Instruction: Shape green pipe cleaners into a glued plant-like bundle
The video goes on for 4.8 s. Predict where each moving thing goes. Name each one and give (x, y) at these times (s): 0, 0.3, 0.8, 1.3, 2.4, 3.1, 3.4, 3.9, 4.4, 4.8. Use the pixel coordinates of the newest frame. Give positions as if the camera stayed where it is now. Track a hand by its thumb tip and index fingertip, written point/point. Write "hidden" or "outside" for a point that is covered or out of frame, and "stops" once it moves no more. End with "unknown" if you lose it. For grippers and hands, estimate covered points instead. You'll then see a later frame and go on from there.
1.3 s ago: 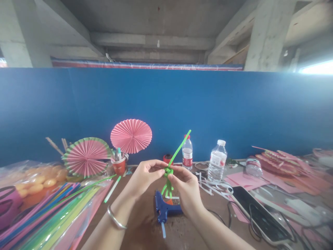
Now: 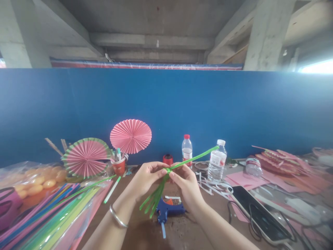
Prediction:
green pipe cleaner bundle: (168, 171) (168, 171) (168, 170) (167, 169) (168, 175) (170, 179) (171, 179) (171, 175) stops
left hand: (168, 170)/(171, 167) (167, 169)/(170, 167) (167, 167)/(168, 167) (169, 172)/(171, 167) (170, 178)/(171, 173) (173, 182)/(171, 177) (174, 185)/(171, 178) (173, 181)/(172, 176) (170, 179)/(171, 173) (171, 177)/(171, 170)
right hand: (172, 172)/(173, 168) (174, 167)/(173, 168) (175, 169)/(171, 167) (176, 170)/(172, 170) (173, 179)/(166, 171) (177, 184)/(167, 175) (176, 186)/(170, 177) (176, 179)/(172, 175) (177, 178)/(172, 172) (175, 175)/(171, 170)

